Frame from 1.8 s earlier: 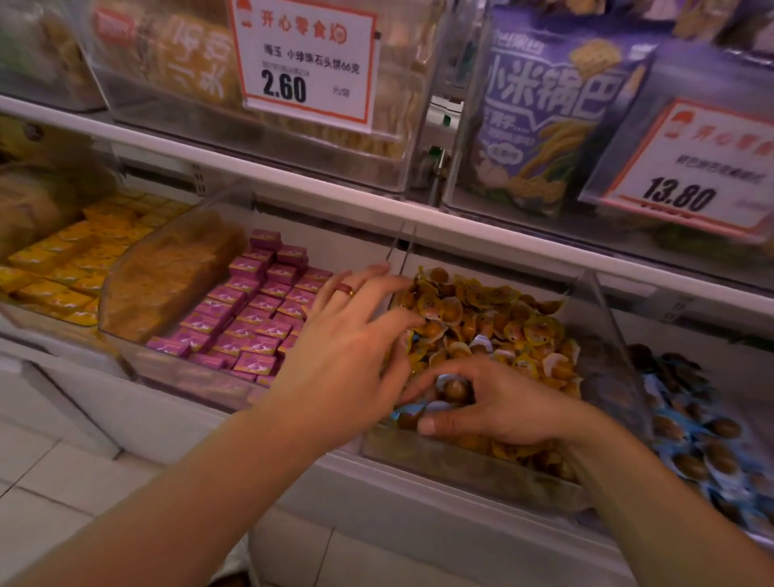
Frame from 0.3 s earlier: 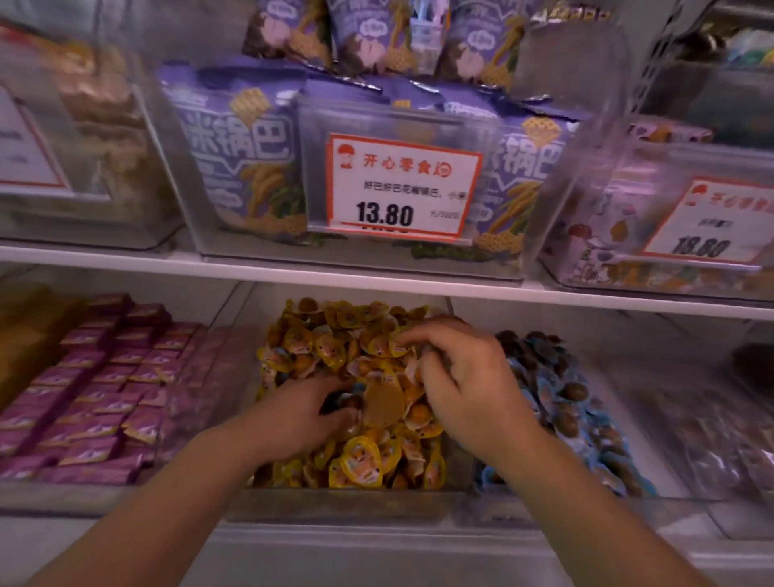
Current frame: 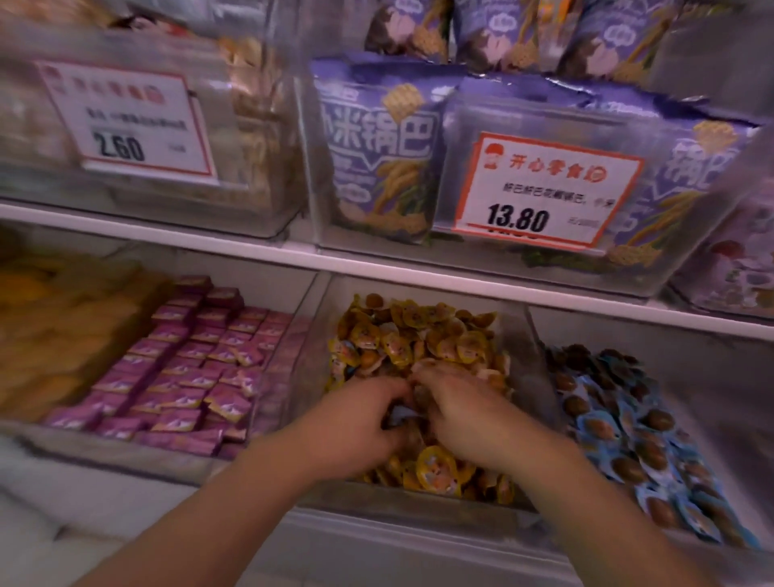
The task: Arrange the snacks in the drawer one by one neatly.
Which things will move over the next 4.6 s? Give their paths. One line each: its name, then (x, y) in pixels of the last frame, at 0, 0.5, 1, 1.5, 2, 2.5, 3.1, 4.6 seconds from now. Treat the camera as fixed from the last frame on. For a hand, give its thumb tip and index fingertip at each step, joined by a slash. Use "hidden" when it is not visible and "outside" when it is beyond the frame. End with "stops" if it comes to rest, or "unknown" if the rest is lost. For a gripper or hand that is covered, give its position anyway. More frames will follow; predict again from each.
bunch of blue snack cups: (402, 414) (353, 357) (360, 371) (357, 360) (423, 353) (628, 379) hidden hidden
left hand: (415, 437)/(416, 411) (382, 368)/(367, 350) (387, 382)/(362, 372) (382, 367)/(364, 360) (441, 351)/(444, 328) (516, 395)/(519, 367) (317, 355)/(326, 330) (312, 370)/(317, 317)
right hand: (424, 404)/(403, 381) (423, 385)/(412, 395) (400, 411)/(387, 391) (388, 371)/(402, 351) (453, 349)/(409, 359) (614, 348)/(610, 334) (504, 337)/(480, 328) (346, 418)/(334, 355)

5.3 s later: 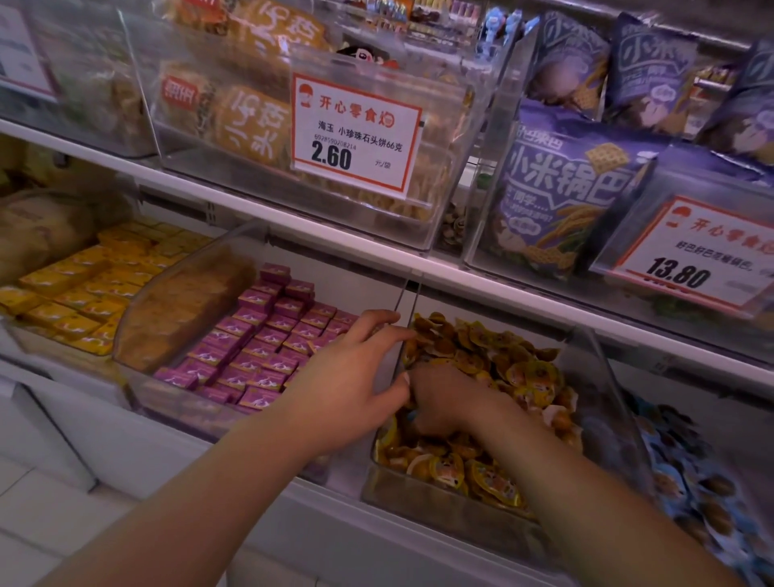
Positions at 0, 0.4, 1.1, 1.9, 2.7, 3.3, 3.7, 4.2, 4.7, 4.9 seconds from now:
bunch of blue snack cups: (428, 391) (430, 380) (466, 415) (460, 398) (571, 401) hidden hidden hidden hidden hidden
left hand: (411, 378)/(417, 330) (415, 367)/(420, 331) (485, 437)/(503, 410) (462, 395)/(480, 371) (555, 398)/(561, 365) (589, 423)/(591, 405) (463, 374)/(467, 362) (408, 410)/(418, 387) (410, 412)/(428, 373) (410, 411)/(427, 375)
right hand: (406, 423)/(400, 398) (437, 397)/(430, 374) (527, 413)/(523, 341) (490, 466)/(466, 402) (577, 371)/(532, 371) outside/(762, 463) (671, 402)/(642, 385) (459, 396)/(460, 393) (396, 392)/(388, 379) (399, 398)/(394, 388)

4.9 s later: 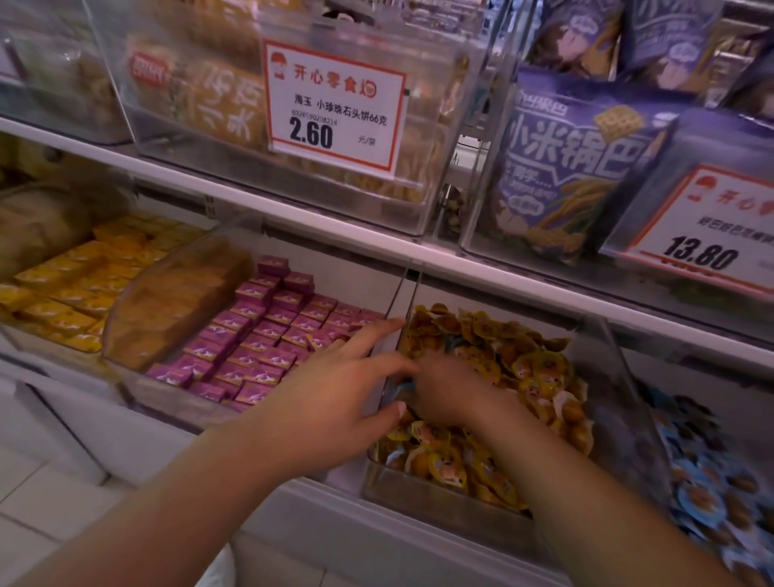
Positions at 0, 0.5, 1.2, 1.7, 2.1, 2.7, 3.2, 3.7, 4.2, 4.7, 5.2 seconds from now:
blue snack cup: (416, 384) (436, 396) (527, 385) hidden hidden hidden hidden hidden hidden hidden hidden
blue snack cup: hidden hidden hidden hidden hidden hidden hidden hidden hidden (428, 459) (424, 404)
left hand: (408, 407)/(426, 368) (408, 409)/(424, 366) (435, 373)/(439, 355) (548, 448)/(546, 404) (543, 451)/(528, 413) (477, 435)/(458, 365) (476, 404)/(410, 317) (465, 426)/(472, 354) (453, 452)/(477, 362) (412, 381)/(455, 361) (426, 419)/(416, 398)
right hand: (401, 391)/(397, 381) (423, 411)/(415, 399) (494, 383)/(508, 380) (752, 440)/(726, 430) (574, 375)/(540, 353) (444, 322)/(446, 333) (438, 327)/(432, 338) (497, 396)/(477, 387) (489, 438)/(460, 393) (493, 417)/(488, 392) (419, 430)/(418, 426)

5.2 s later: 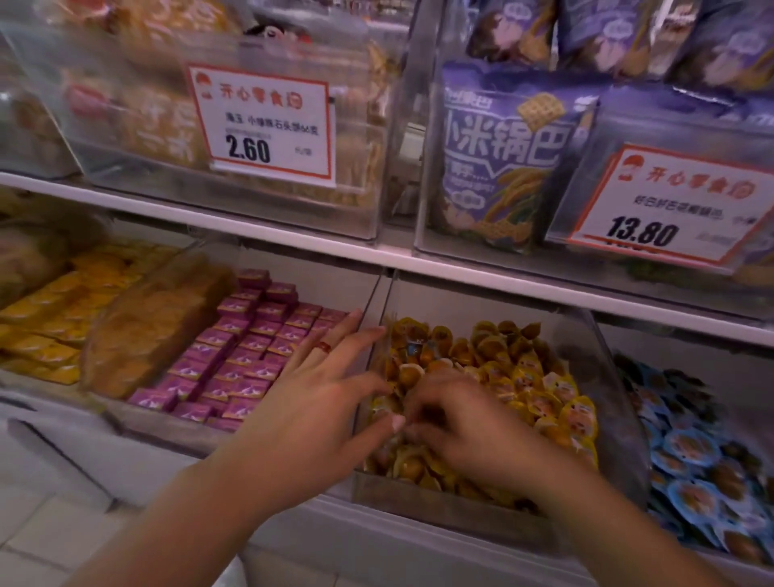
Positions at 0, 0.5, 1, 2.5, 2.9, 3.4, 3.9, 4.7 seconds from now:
blue snack cup: (394, 405) (385, 352) (352, 327) (556, 383) hidden hidden hidden hidden
blue snack cup: (414, 349) (415, 347) (416, 345) (535, 421) hidden hidden hidden hidden
left hand: (403, 419)/(396, 398) (400, 355)/(391, 342) (369, 334)/(366, 315) (560, 393)/(546, 374) (563, 397)/(541, 359) (542, 442)/(501, 412) (474, 455)/(450, 429) (470, 445)/(455, 418)
right hand: (404, 429)/(402, 426) (436, 334)/(422, 332) (393, 363)/(391, 340) (539, 349)/(521, 360) (692, 333)/(674, 337) (680, 347)/(657, 342) (406, 386)/(409, 347) (441, 350)/(431, 343)

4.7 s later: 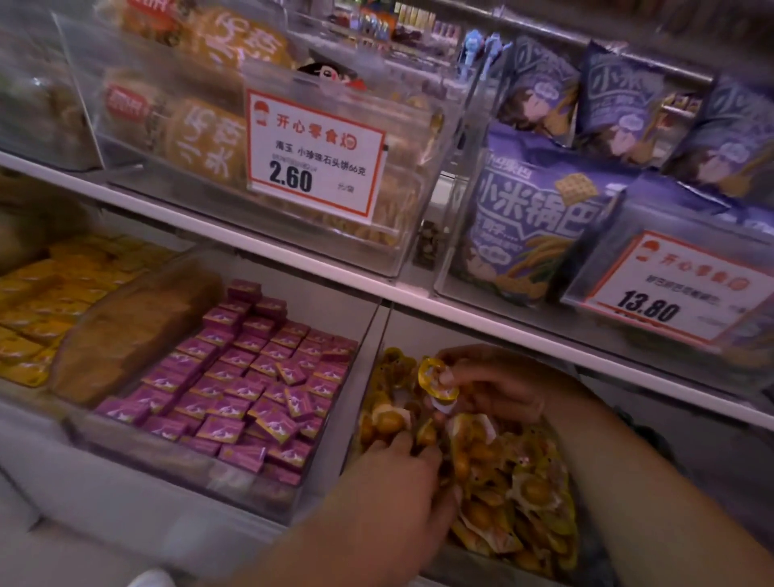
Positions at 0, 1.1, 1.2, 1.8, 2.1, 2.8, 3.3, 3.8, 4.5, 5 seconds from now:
blue snack cup: hidden (522, 409) (548, 403) (580, 413) (588, 420) (603, 418) (580, 429) (557, 434) (526, 442) (653, 450)
blue snack cup: hidden hidden hidden hidden hidden hidden (432, 408) (504, 433) (557, 446) (674, 499)
blue snack cup: hidden hidden hidden hidden hidden hidden (532, 423) (490, 411) (443, 398) (682, 437)
left hand: (457, 490)/(441, 459) (465, 429)/(452, 393) (476, 432)/(474, 401) (495, 391)/(477, 395) (511, 374)/(519, 405) (505, 439)/(532, 425) (437, 433)/(460, 397) (531, 435)/(542, 383) (450, 387)/(463, 380) (554, 422)/(562, 397)
right hand: (435, 388)/(424, 379) (513, 408)/(497, 387) (545, 403)/(527, 384) (580, 422)/(567, 401) (589, 423)/(578, 402) (614, 414)/(604, 403) (588, 431)/(571, 413) (533, 407)/(506, 415) (531, 426)/(525, 407) (641, 424)/(643, 417)

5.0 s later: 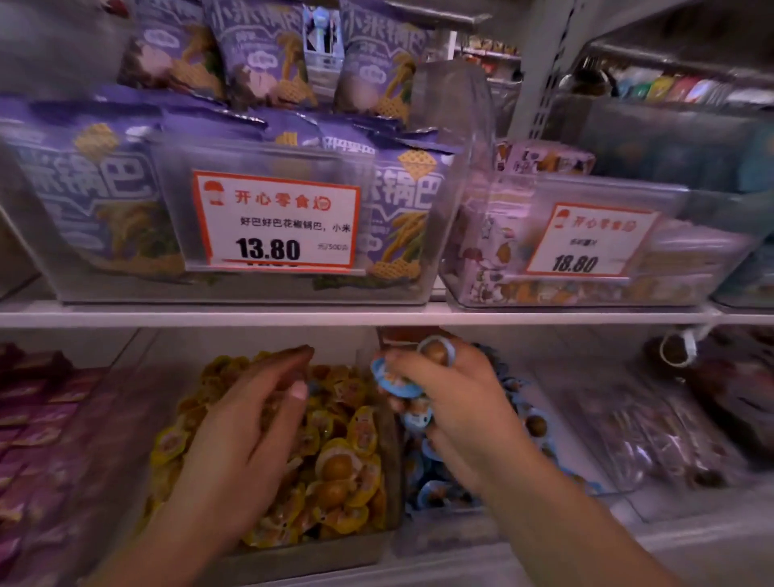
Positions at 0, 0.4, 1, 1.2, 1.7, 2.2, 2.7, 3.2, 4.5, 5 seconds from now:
blue snack cup: hidden (318, 389) (279, 395) (265, 397) (229, 403) (246, 454) (249, 441) (252, 429) (344, 423) hidden
yellow snack cup: hidden hidden hidden hidden (264, 382) (339, 385) hidden hidden hidden hidden
left hand: (301, 386)/(321, 356) (386, 489)/(383, 427) (326, 358)/(323, 346) (344, 399)/(335, 388) (270, 384)/(259, 376) (270, 408)/(280, 377) (309, 430)/(302, 427) (271, 424)/(254, 429) (327, 396)/(340, 341) (318, 506)/(313, 430)
right hand: (387, 356)/(381, 350) (474, 336)/(468, 348) (374, 379)/(358, 367) (374, 380)/(359, 367) (371, 385)/(356, 368) (336, 381)/(328, 370) (348, 439)/(351, 451) (337, 428)/(327, 433) (323, 398)/(291, 392) (375, 389)/(371, 364)

